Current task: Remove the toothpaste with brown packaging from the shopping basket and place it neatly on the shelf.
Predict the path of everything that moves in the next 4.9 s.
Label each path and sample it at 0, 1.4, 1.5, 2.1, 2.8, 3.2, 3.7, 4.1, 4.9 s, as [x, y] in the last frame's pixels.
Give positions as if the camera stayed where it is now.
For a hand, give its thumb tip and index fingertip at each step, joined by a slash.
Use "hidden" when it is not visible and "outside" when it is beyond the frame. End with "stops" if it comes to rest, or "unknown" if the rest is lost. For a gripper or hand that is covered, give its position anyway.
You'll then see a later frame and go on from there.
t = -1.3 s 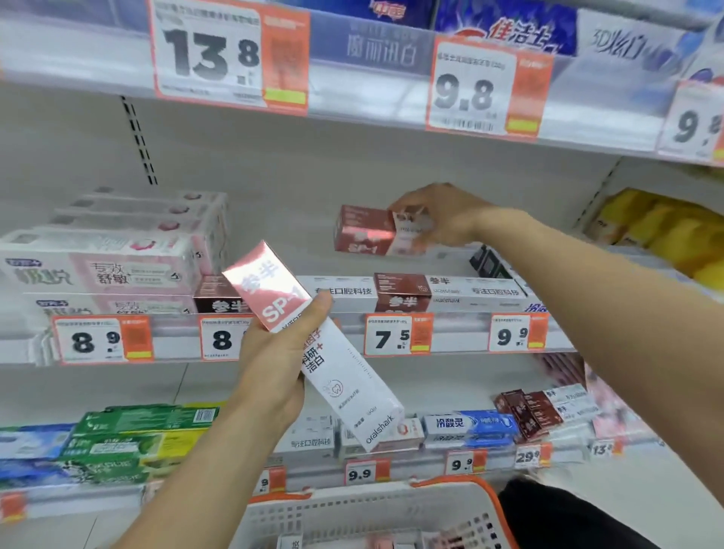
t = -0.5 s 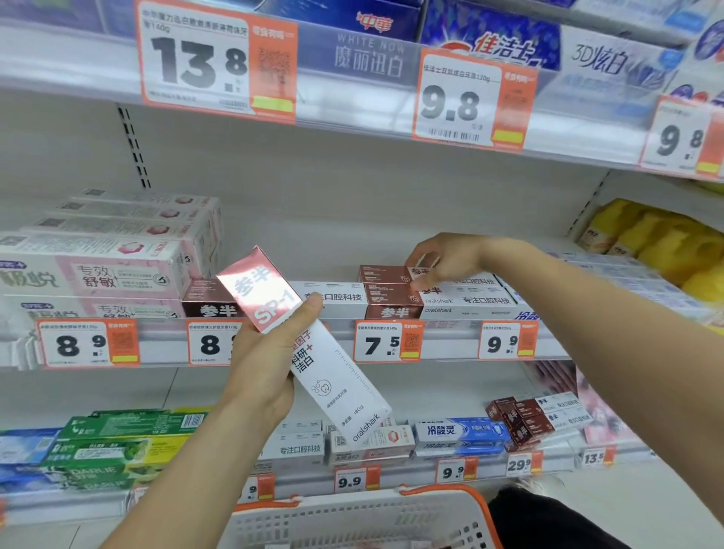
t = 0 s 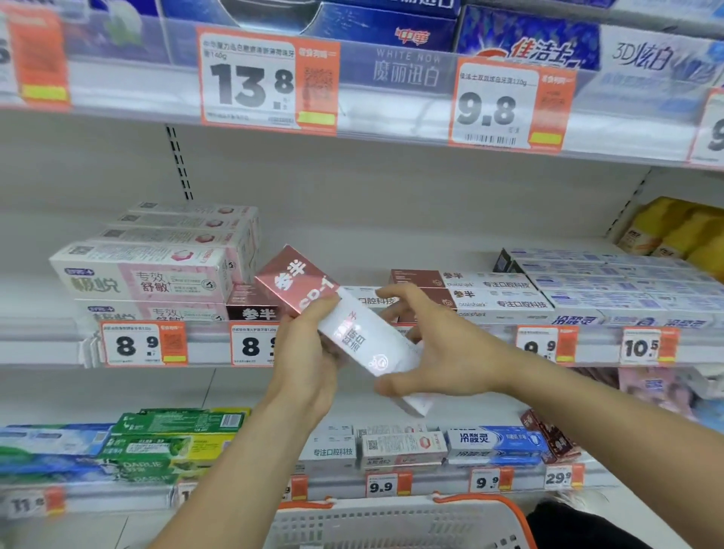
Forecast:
brown and white SP-1 toothpaste box: [345, 328] [448, 260] stops
left hand: [342, 291]/[338, 294] [420, 295]/[392, 286] [419, 296]/[392, 285] [418, 296]/[394, 280] [390, 522]/[383, 514] outside outside outside outside
right hand: [374, 389]/[371, 296] [476, 271]/[454, 253] [472, 274]/[450, 263] [446, 293]/[434, 259] [424, 526]/[426, 515] outside outside outside outside

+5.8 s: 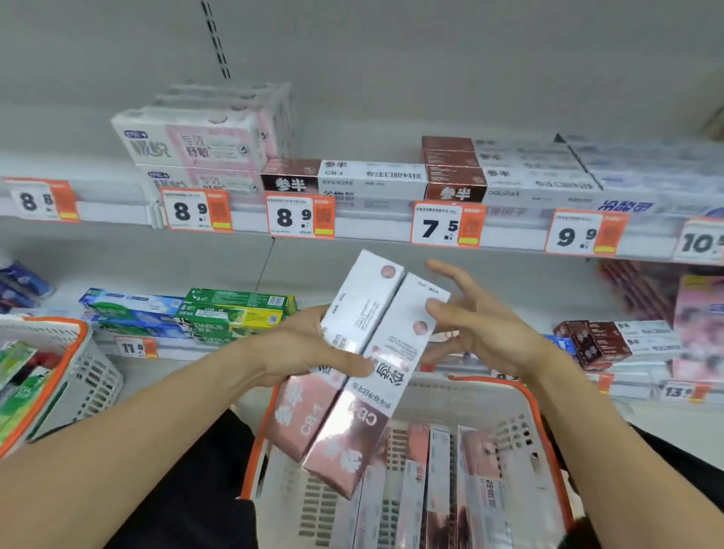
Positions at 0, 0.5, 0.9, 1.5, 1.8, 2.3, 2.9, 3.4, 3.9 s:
brown and white CB-1 toothpaste box: [377, 385] [446, 308] [395, 334] [400, 358] [392, 353] [423, 171] [351, 131] [347, 136] [341, 151]
brown and white CB-1 toothpaste box: [334, 353] [321, 344] [325, 328] [351, 358] [352, 354] [321, 276] [233, 247] [232, 245] [224, 242]
left hand: [362, 376]/[377, 336] [364, 324]/[361, 322] [353, 309]/[352, 310] [384, 355]/[377, 343] [387, 353]/[377, 334] [339, 268]/[336, 258] [296, 242]/[278, 224] [294, 239]/[276, 223] [286, 236]/[265, 219]
right hand: [422, 311]/[419, 269] [499, 320]/[505, 276] [415, 402]/[438, 355] [385, 381]/[394, 351] [391, 366]/[397, 341] [436, 205]/[440, 147] [370, 139]/[343, 114] [363, 144]/[348, 119] [355, 166]/[341, 143]

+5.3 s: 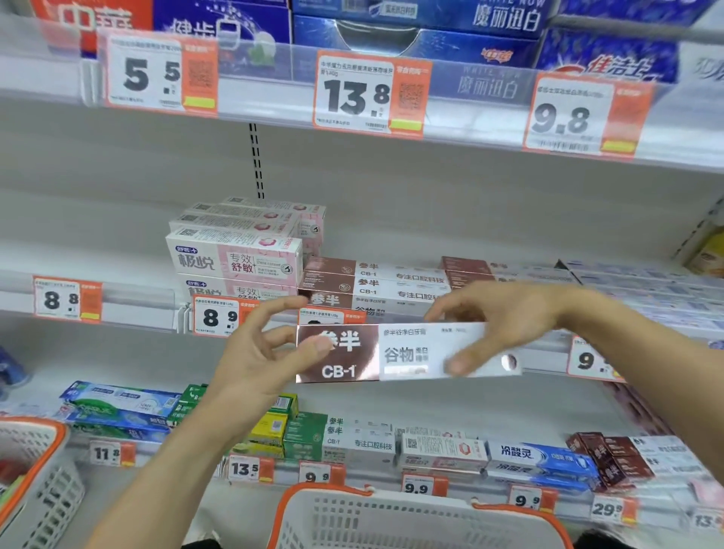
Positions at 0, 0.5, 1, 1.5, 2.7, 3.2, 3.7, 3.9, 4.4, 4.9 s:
brown and white CB-1 toothpaste box: [407, 352] [412, 205] [378, 244] [378, 243] [360, 257] stops
left hand: [331, 350]/[313, 303] [268, 212]/[264, 189] [290, 215]/[292, 195] [287, 214]/[290, 195] [281, 192]/[276, 176] [182, 206]/[213, 220] [200, 204]/[235, 219] [191, 198]/[231, 216] [145, 209]/[173, 215] [367, 498]/[358, 494]
right hand: [449, 369]/[429, 339] [425, 225]/[424, 184] [381, 249]/[379, 226] [379, 244]/[378, 220] [323, 247]/[336, 221] [267, 271]/[284, 196] [248, 263]/[279, 207] [244, 255]/[275, 209] [244, 255]/[274, 211] [374, 471]/[372, 470]

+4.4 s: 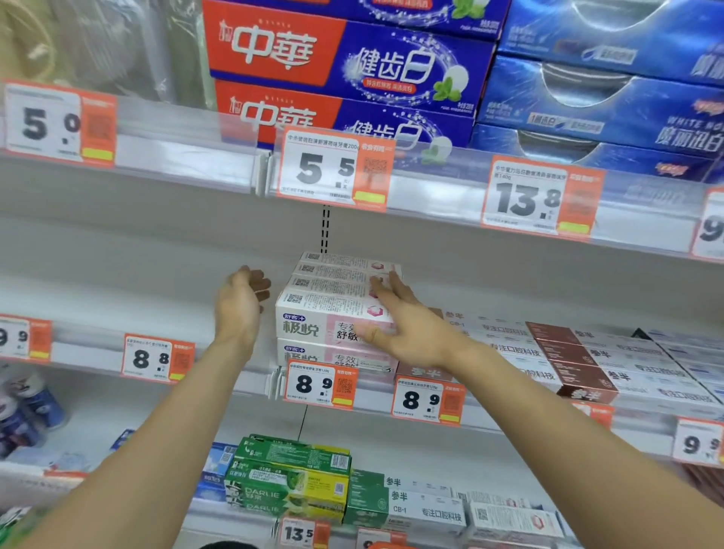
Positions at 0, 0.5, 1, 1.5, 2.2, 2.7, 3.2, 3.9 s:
brown and white CB-1 toothpaste box: hidden outside outside outside outside outside [576, 309] [458, 300]
brown and white CB-1 toothpaste box: hidden outside outside outside outside outside [542, 435] [517, 405]
left hand: [246, 271]/[267, 274] outside outside outside outside outside [548, 457]/[522, 414] [545, 432]/[515, 395]
right hand: [355, 327]/[373, 276] outside outside outside outside outside [585, 340]/[584, 295] [470, 304]/[456, 286]

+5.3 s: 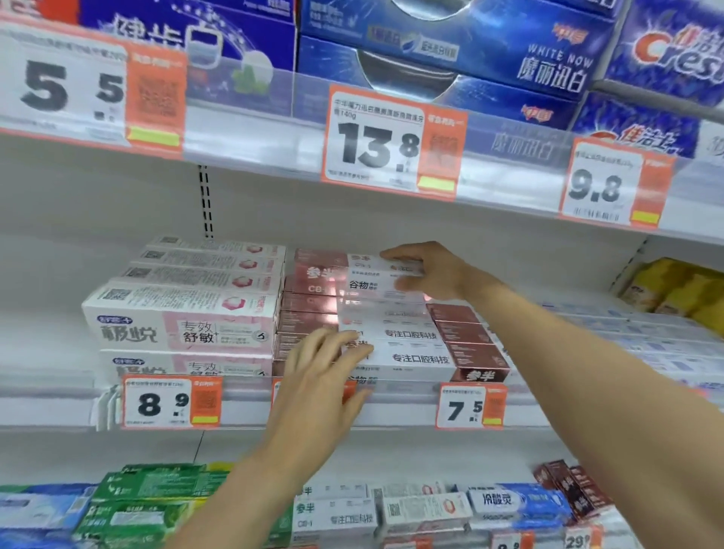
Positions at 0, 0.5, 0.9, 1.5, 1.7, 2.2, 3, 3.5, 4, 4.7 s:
brown and white CB-1 toothpaste box: [360, 277] [353, 274] [354, 275] [340, 264] stops
left hand: [370, 393]/[368, 351] [370, 383]/[368, 356] [369, 386]/[367, 355] [454, 483]/[454, 466] outside outside outside outside outside outside
right hand: [398, 285]/[383, 257] [396, 301]/[383, 257] [394, 299]/[387, 248] [498, 546]/[501, 530] outside outside outside outside outside outside

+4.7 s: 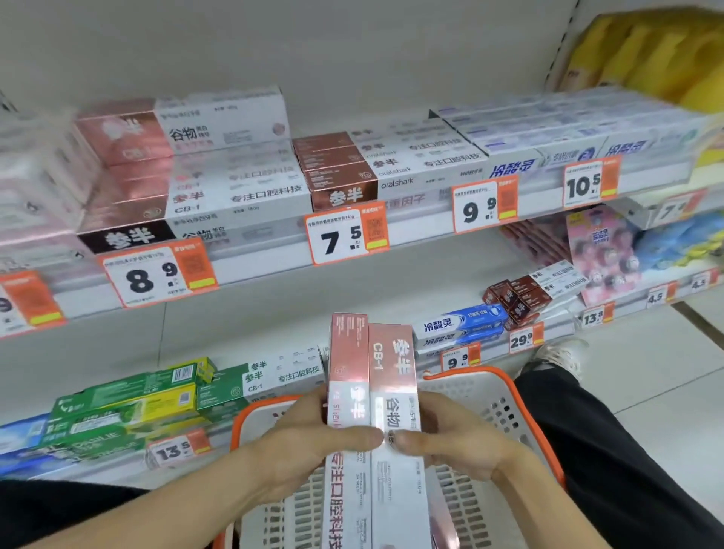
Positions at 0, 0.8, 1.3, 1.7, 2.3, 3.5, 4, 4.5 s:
brown and white CB-1 toothpaste box: [397, 436] [184, 95] [166, 130] [176, 133] stops
brown and white SP-1 toothpaste box: [350, 430] [141, 334] [93, 327] [100, 321] [140, 212] [337, 77] [340, 96] [339, 100]
left hand: [377, 445]/[381, 403] [283, 344]/[265, 303] [263, 335]/[245, 293] [269, 299]/[257, 282] [301, 215]/[296, 207] [300, 226]/[281, 195] [290, 210]/[282, 195] [293, 210]/[281, 193]
right hand: [384, 437]/[371, 406] [207, 107]/[186, 54] [199, 146]/[169, 99] [176, 62]/[180, 67] [320, 270]/[306, 199] [373, 100]/[360, 72] [344, 106]/[351, 109] [362, 121]/[361, 117]

